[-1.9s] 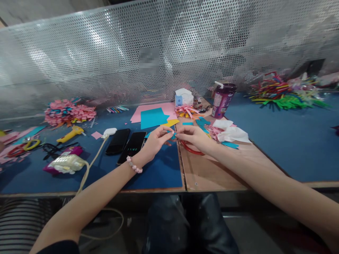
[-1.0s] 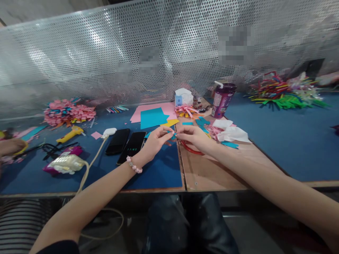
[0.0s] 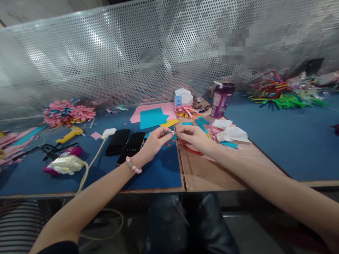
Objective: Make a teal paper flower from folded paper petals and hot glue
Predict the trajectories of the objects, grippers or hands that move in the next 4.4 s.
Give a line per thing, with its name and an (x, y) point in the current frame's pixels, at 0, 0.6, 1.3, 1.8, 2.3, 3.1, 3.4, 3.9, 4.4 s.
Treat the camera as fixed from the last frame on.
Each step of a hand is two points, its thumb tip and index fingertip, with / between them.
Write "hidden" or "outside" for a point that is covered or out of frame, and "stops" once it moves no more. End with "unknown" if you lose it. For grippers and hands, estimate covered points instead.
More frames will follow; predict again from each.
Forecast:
small teal paper petal: (174, 137) (174, 136) (172, 135) (172, 133) (169, 132) stops
left hand: (175, 134)/(173, 135) (174, 135)/(172, 135) (175, 139)/(175, 135) (174, 138)/(172, 129) (172, 137)/(168, 132) (168, 137)/(168, 133) stops
right hand: (176, 135)/(177, 138) (175, 134)/(178, 139) (177, 136)/(178, 139) (175, 134)/(176, 137) (173, 132)/(173, 136) (170, 135)/(171, 134) stops

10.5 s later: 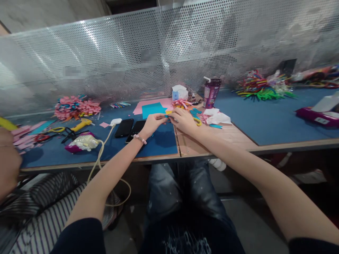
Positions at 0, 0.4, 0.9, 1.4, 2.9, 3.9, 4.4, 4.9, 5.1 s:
left hand: (169, 119)/(170, 116) (169, 118)/(169, 117) (169, 117)/(169, 116) (169, 118)/(169, 116) (169, 117)/(165, 117) (171, 119)/(173, 122) stops

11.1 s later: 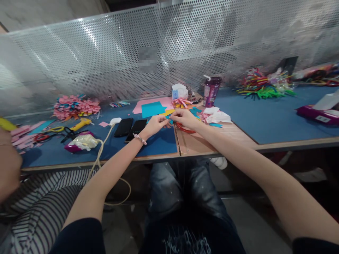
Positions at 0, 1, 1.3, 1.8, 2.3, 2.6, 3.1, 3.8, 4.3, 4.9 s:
small teal paper petal: (171, 121) (170, 119) (171, 120) (170, 119) (164, 118) (158, 117) (156, 119) hidden hidden hidden
left hand: (172, 121)/(170, 124) (170, 119)/(169, 123) (171, 121)/(170, 125) (164, 113)/(167, 121) (154, 118)/(152, 118) (156, 120)/(156, 118) (154, 118)/(155, 118) (153, 117)/(154, 117) (157, 121)/(155, 121) (156, 117)/(155, 117)
right hand: (170, 118)/(173, 120) (171, 119)/(173, 122) (170, 115)/(173, 121) (171, 118)/(175, 122) (166, 118)/(169, 120) (161, 118)/(163, 121) (157, 120)/(158, 121) (163, 113)/(163, 114) (187, 108)/(190, 107) (188, 107)/(189, 106)

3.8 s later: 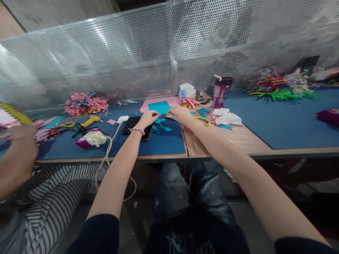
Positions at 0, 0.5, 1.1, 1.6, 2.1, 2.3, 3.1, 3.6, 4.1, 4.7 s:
small teal paper piece: hidden hidden hidden hidden (182, 112) (174, 114) (165, 113) stops
right hand: (171, 113)/(170, 113) (195, 108)/(199, 108) (196, 107)/(197, 106) (195, 108)/(197, 107) (180, 112)/(183, 111) (172, 117)/(174, 116) (166, 113)/(166, 115) (165, 114)/(167, 116) (165, 112)/(166, 114) (165, 111)/(165, 113)

